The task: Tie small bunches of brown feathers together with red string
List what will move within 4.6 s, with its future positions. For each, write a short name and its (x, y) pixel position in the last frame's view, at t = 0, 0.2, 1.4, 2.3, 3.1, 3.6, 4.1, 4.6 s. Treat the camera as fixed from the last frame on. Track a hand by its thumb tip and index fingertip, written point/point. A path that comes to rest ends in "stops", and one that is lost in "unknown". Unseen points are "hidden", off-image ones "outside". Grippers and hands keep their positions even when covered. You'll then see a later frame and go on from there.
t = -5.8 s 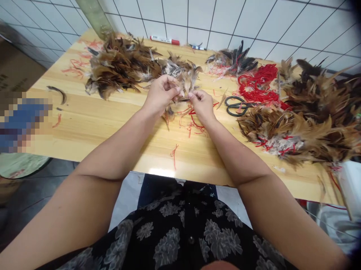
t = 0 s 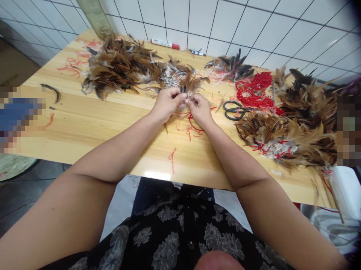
small bunch of brown feathers: (189, 86) (189, 87) (183, 85) (185, 84) (181, 84) (180, 84) (183, 84) (186, 86)
left hand: (188, 95)/(182, 101) (184, 99)/(180, 104) (193, 91)/(181, 96) (192, 97)/(182, 102) (190, 92)/(181, 96) (187, 93)/(180, 96) (195, 96)/(182, 98) (197, 99)/(183, 99)
right hand: (176, 95)/(190, 105) (179, 98)/(189, 105) (183, 102)/(183, 104) (179, 99)/(185, 105) (180, 101)/(182, 105) (177, 100)/(183, 104) (179, 100)/(183, 101) (180, 103)/(182, 106)

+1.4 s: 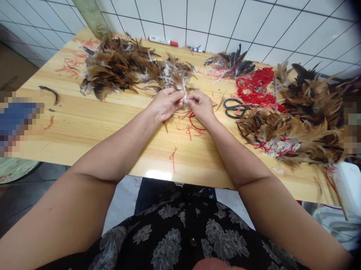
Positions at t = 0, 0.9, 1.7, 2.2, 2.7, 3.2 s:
left hand: (193, 90)/(181, 95) (192, 96)/(182, 101) (190, 91)/(181, 95) (187, 92)/(180, 94) (195, 94)/(181, 96) (197, 98)/(183, 98)

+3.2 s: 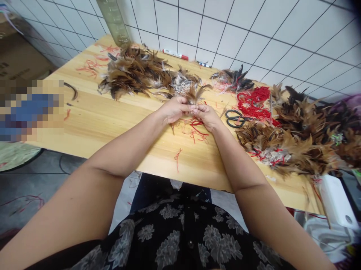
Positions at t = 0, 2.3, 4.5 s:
small bunch of brown feathers: (194, 94) (199, 90) (202, 91)
left hand: (203, 106)/(190, 106) (187, 102)/(185, 103) (190, 98)/(187, 100)
right hand: (189, 110)/(189, 112) (196, 98)/(191, 106) (193, 98)/(192, 107)

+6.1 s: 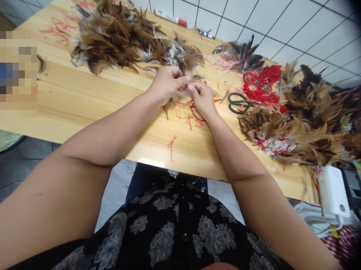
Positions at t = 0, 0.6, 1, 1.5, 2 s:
left hand: (197, 77)/(180, 82) (188, 84)/(183, 84) (187, 83)/(185, 84) (192, 80)/(184, 80) (195, 78)/(186, 79)
right hand: (181, 83)/(183, 91) (183, 83)/(188, 92) (181, 83)/(188, 88) (183, 74)/(192, 89) (185, 72)/(192, 89)

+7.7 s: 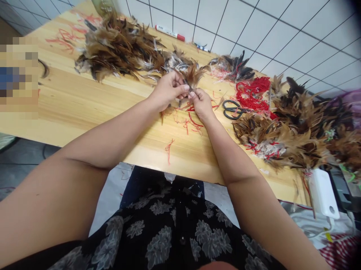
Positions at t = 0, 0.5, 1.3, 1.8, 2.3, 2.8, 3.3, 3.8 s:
small bunch of brown feathers: (191, 77) (189, 79) (186, 79) (188, 81) (183, 74) stops
left hand: (191, 88)/(181, 83) (191, 93)/(184, 89) (192, 91)/(180, 90) (197, 93)/(185, 95) (190, 86)/(183, 89) (192, 80)/(183, 87) (190, 88)/(181, 89) (190, 86)/(185, 90)
right hand: (184, 90)/(185, 98) (182, 95)/(185, 101) (175, 93)/(186, 101) (176, 90)/(185, 102) (178, 87)/(183, 100) stops

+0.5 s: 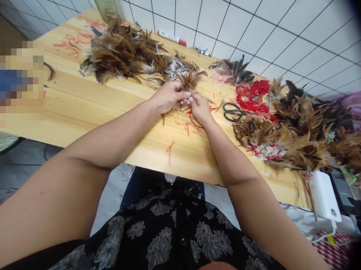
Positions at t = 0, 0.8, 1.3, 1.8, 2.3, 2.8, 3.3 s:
small bunch of brown feathers: (190, 82) (187, 82) (189, 84) (184, 77) stops
left hand: (192, 96)/(185, 92) (193, 94)/(181, 93) (198, 95)/(186, 97) (191, 89)/(184, 92) (193, 83)/(184, 90) (191, 90)/(182, 92) (191, 89)/(186, 93)
right hand: (183, 97)/(186, 104) (176, 95)/(187, 104) (178, 93)/(186, 104) (179, 90)/(184, 102) stops

